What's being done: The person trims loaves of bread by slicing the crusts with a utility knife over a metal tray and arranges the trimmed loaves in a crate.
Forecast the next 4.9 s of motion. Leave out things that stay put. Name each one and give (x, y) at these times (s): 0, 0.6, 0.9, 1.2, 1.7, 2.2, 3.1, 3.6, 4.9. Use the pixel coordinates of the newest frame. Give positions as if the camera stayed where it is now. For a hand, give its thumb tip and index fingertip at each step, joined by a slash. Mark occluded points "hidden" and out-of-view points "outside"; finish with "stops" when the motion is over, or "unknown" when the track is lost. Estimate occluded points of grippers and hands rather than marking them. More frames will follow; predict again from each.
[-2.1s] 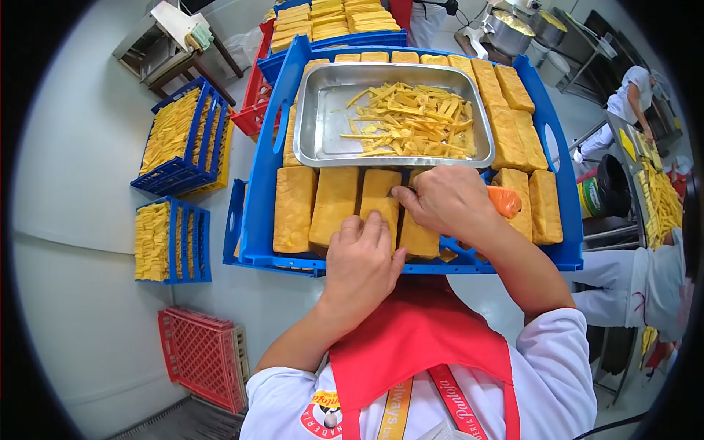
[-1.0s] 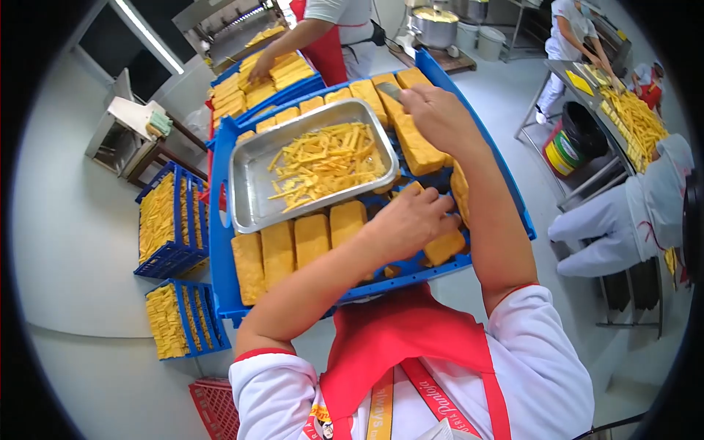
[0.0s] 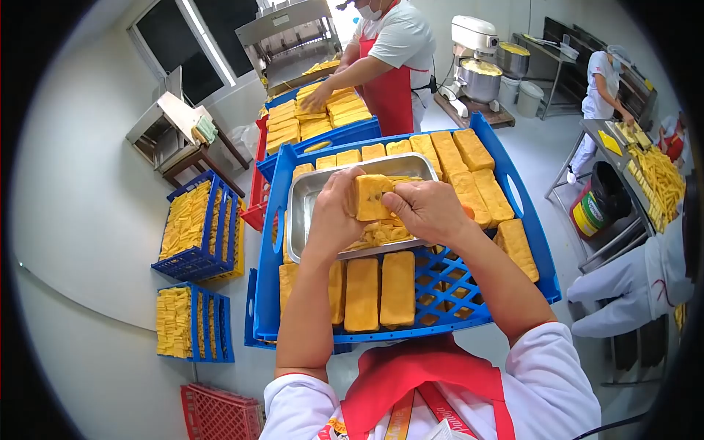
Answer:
orange-handled utility knife: (435, 205) (410, 193) (421, 200) (419, 203) (496, 199) (523, 145) (533, 212) (431, 205) (411, 199)
golden bread loaf: (372, 197) (342, 189) (363, 195) (364, 196) (342, 189) (453, 241) (434, 286) stops
golden bread loaf: (518, 250) (518, 250) (518, 250) (518, 250) (518, 250) (518, 250) (438, 180) (375, 196) (366, 190)
left hand: (379, 211)/(362, 173) (326, 169)/(341, 168) (343, 168)/(363, 176) (343, 167)/(363, 175) (335, 177)/(319, 149) (484, 281)/(460, 254) (415, 190)/(420, 151) (372, 211)/(358, 176) (351, 204)/(358, 177)
right hand: (384, 196)/(404, 205) (398, 191)/(418, 198) (384, 194)/(405, 199) (376, 204)/(401, 206) (413, 202)/(435, 185) (508, 143)/(514, 158) (533, 157)/(515, 167) (395, 195)/(416, 203) (376, 218)/(416, 214)

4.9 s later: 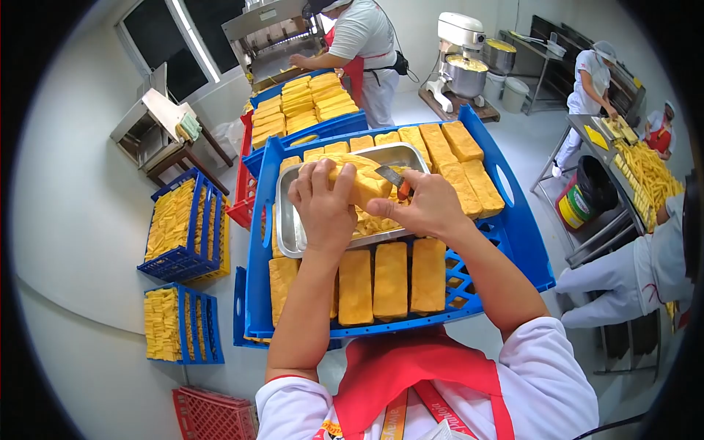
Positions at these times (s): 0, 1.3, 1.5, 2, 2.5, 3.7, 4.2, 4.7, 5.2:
orange-handled utility knife: (404, 188) (402, 197) (442, 206) (494, 168) (596, 267) (575, 227) (495, 179) (460, 166) (528, 207)
golden bread loaf: (357, 180) (355, 189) (351, 182) (413, 213) (443, 239) (459, 253) stops
left hand: (342, 194)/(349, 166) (335, 166)/(351, 169) (324, 161)/(340, 164) (403, 205)/(392, 165) (479, 259)/(455, 237) (495, 293)/(487, 277) (276, 378)/(261, 371) (286, 388)/(276, 382) (218, 310)/(193, 297)
right hand: (369, 207)/(409, 204) (366, 199)/(396, 202) (362, 218)/(390, 218) (469, 170)/(487, 173) (583, 269)/(586, 272) (569, 240)/(574, 234) (486, 194)/(500, 186) (456, 181)/(474, 172) (522, 218)/(536, 207)

